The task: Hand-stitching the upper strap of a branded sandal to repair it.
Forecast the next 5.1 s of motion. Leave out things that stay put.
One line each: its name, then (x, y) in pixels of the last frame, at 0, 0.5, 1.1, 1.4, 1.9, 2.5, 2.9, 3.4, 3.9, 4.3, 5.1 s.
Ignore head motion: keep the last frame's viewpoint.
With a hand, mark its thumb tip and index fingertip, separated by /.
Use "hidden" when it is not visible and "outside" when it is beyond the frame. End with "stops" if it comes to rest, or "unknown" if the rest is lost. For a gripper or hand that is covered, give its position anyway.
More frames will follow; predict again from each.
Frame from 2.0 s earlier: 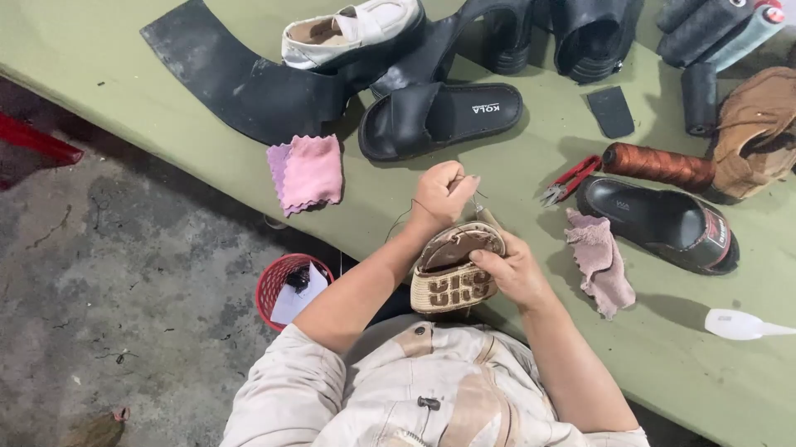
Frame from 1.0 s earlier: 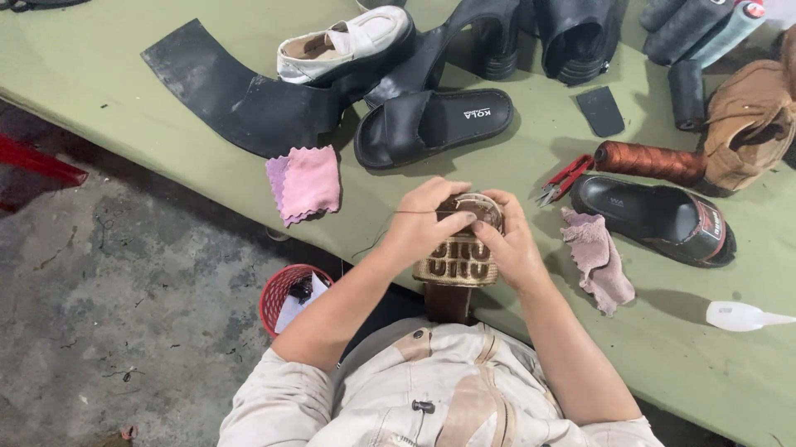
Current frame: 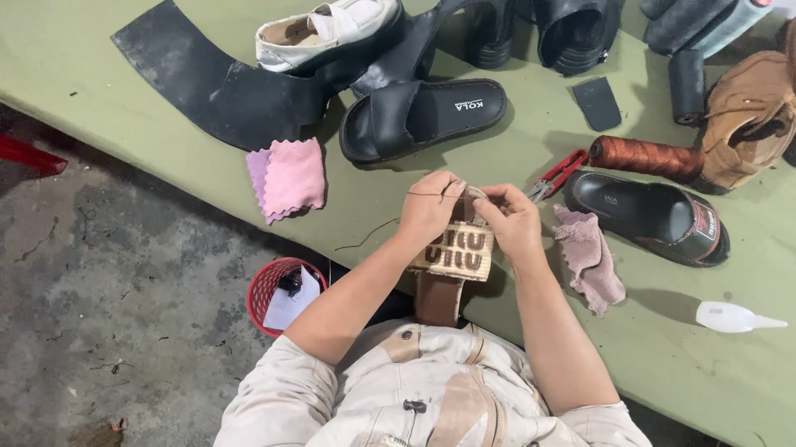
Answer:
woven beige and brown logo sandal: (453, 255) (453, 255) (436, 252) (436, 259) (440, 268) (431, 260) (428, 261) (432, 262) (434, 268) (434, 264) (419, 256)
strand of brown thread: (398, 220) (399, 219) (431, 182) (427, 191) (434, 197) (433, 185) (451, 204) (467, 192) (463, 192) (466, 193) (461, 190)
left hand: (462, 183)/(461, 189) (465, 206)/(467, 186) (480, 210)/(495, 176) (473, 230)/(471, 213) (479, 237)/(476, 232) (445, 215)/(455, 200) (434, 210)/(447, 204) (441, 217)/(448, 210) (452, 219)/(453, 213) (448, 217)/(449, 212) (420, 198)/(440, 199)
right hand: (473, 205)/(480, 192) (489, 196)/(484, 192) (491, 205)/(474, 206) (480, 215)/(485, 226) (485, 222)/(492, 229) (482, 217)/(484, 192) (460, 216)/(458, 210) (506, 196)/(520, 174) (463, 216)/(463, 215) (497, 199)/(498, 199) (452, 224)/(452, 205)

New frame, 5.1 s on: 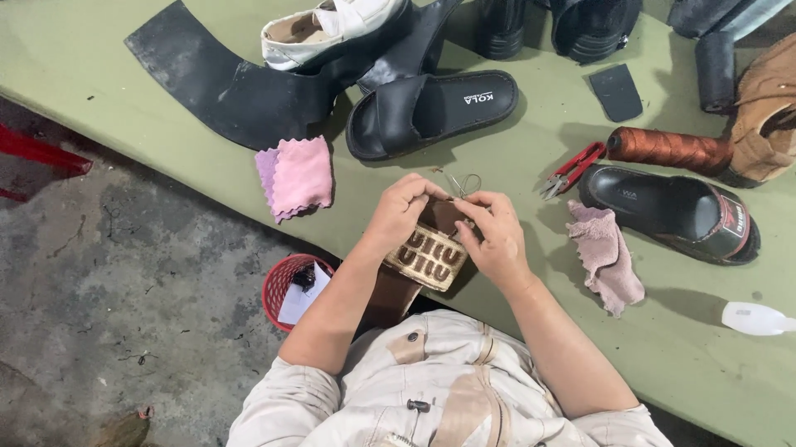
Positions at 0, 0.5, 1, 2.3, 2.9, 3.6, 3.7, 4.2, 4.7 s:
woven beige and brown logo sandal: (424, 255) (427, 264) (419, 268) (413, 274) (417, 279) (440, 286) (441, 287) (441, 290) (430, 280)
strand of brown thread: (466, 186) (466, 189) (464, 193) (457, 198) (444, 206) (416, 217) stops
left hand: (425, 195)/(445, 196) (444, 206)/(448, 210) (448, 217)/(441, 222) (430, 231)/(437, 221) (423, 239)/(421, 239) (440, 272)/(443, 267) (439, 282)/(444, 273) (441, 278)/(444, 278) (440, 256)/(424, 242)
right hand: (458, 222)/(457, 202) (461, 226)/(466, 222) (453, 232)/(458, 229) (444, 248)/(447, 244) (442, 242)/(447, 240) (445, 249)/(438, 237) (448, 251)/(434, 232) (456, 264)/(428, 234) (462, 259)/(443, 231)

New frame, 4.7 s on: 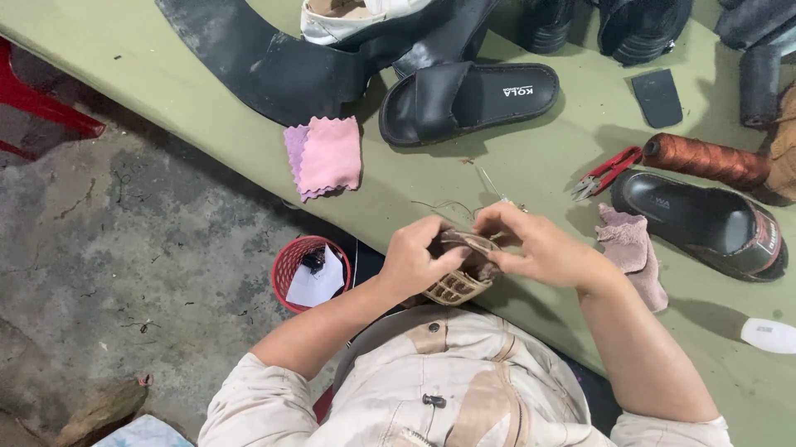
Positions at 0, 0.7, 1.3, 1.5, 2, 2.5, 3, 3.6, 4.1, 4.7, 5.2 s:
woven beige and brown logo sandal: (456, 273) (449, 266) (451, 267) (449, 269) (453, 269) (451, 265) (454, 265) (453, 264) (447, 265) (443, 259) (440, 260)
strand of brown thread: (448, 207) (451, 207) (453, 208) (454, 208) (454, 208) (456, 208) (459, 206) (460, 207) (465, 211) (463, 208) (458, 206)
left hand: (469, 250)/(453, 234) (462, 234)/(439, 230) (466, 234)/(439, 230) (464, 238)/(439, 233) (467, 242)/(443, 233) (465, 236)/(441, 227) (472, 235)/(446, 225) (465, 233)/(445, 217) (461, 235)/(465, 220) (455, 210)/(454, 210) (450, 211)/(445, 212)
right hand: (491, 255)/(474, 225) (482, 232)/(481, 227) (485, 225)/(486, 222) (483, 225)/(483, 227) (481, 228)/(485, 231) (480, 226)/(479, 220) (485, 221)/(486, 220) (479, 237)/(485, 215) (481, 231)/(474, 226) (475, 231)/(482, 205) (462, 226)/(463, 212)

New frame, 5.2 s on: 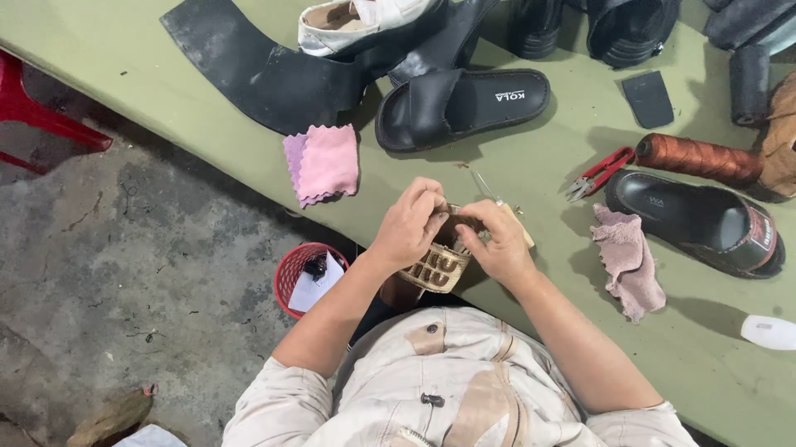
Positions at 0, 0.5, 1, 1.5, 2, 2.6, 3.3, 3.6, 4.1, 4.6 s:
left hand: (444, 212)/(439, 214) (446, 219)/(447, 215) (448, 206)/(446, 200) (451, 213)/(455, 208) (447, 219)/(452, 206) (449, 233)/(445, 221) (452, 221)/(447, 218) (451, 227)/(450, 217) (446, 228)/(445, 219) (448, 219)/(441, 221)
right hand: (457, 227)/(458, 213) (462, 223)/(454, 219) (460, 225)/(461, 223) (460, 228)/(458, 228) (461, 226)/(465, 227) (464, 224)/(468, 225) (457, 224)/(461, 221) (464, 223)/(468, 223) stops

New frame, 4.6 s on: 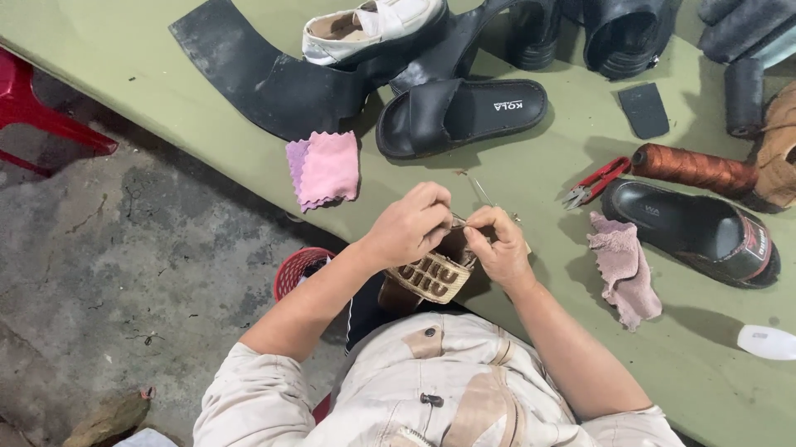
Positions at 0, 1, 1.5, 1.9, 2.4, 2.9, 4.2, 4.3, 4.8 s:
woven beige and brown logo sandal: (428, 272) (428, 272) (426, 273) (426, 273) (414, 250) stops
wooden-handled stitching awl: (498, 212) (498, 212) (498, 212) (498, 212) (503, 223) (527, 213) (528, 225) stops
strand of brown thread: (458, 221) (459, 222) (457, 221) (457, 224) (480, 230) (480, 230) (506, 206) (524, 213) (469, 214)
left hand: (447, 225)/(440, 226) (445, 230)/(449, 224) (450, 224)/(447, 226) (457, 225)/(459, 216) (424, 187)/(430, 185) (416, 191)/(424, 185) (406, 202)/(413, 194) (408, 201)/(415, 192) (411, 196)/(419, 189)
right hand: (467, 228)/(470, 226) (465, 229)/(469, 228) (464, 229)/(466, 228) (463, 231)/(466, 230) (509, 210)/(514, 201) (524, 220)/(530, 197) (581, 217)/(585, 216) (569, 214)/(573, 213) (476, 233)/(465, 214)

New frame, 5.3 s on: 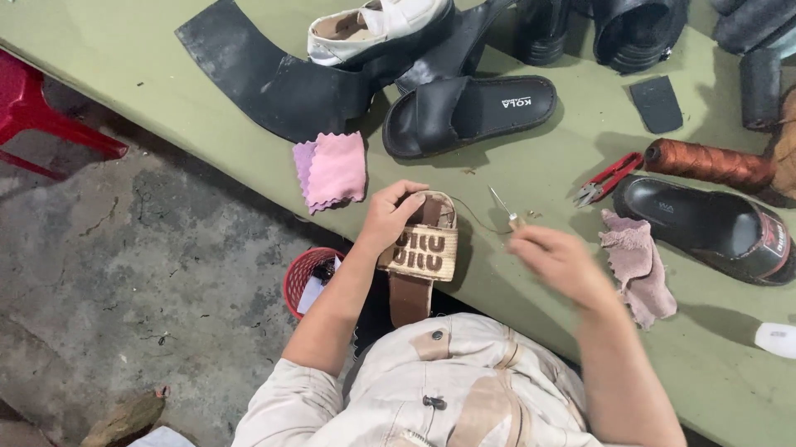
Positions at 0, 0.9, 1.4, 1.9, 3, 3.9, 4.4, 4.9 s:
woven beige and brown logo sandal: (419, 252) (420, 253) (441, 263) (461, 268) stops
wooden-handled stitching awl: (516, 223) (525, 244) (611, 269) (533, 268) (522, 267) (517, 268) (519, 267) (506, 258)
strand of brown thread: (481, 225) (534, 233) stops
left hand: (421, 195)/(427, 188) (421, 196)/(421, 197) (455, 206)/(455, 204) (474, 221)/(472, 215) (477, 221)/(474, 217) (478, 220)/(476, 219) (478, 222)/(476, 227) (470, 223)/(466, 193)
right hand: (514, 239)/(508, 253) (539, 262)/(538, 244) (580, 301)/(579, 266) (521, 286)/(522, 247) (514, 288)/(504, 255) (499, 282)/(498, 251) (506, 269)/(497, 247) (499, 264)/(491, 239)

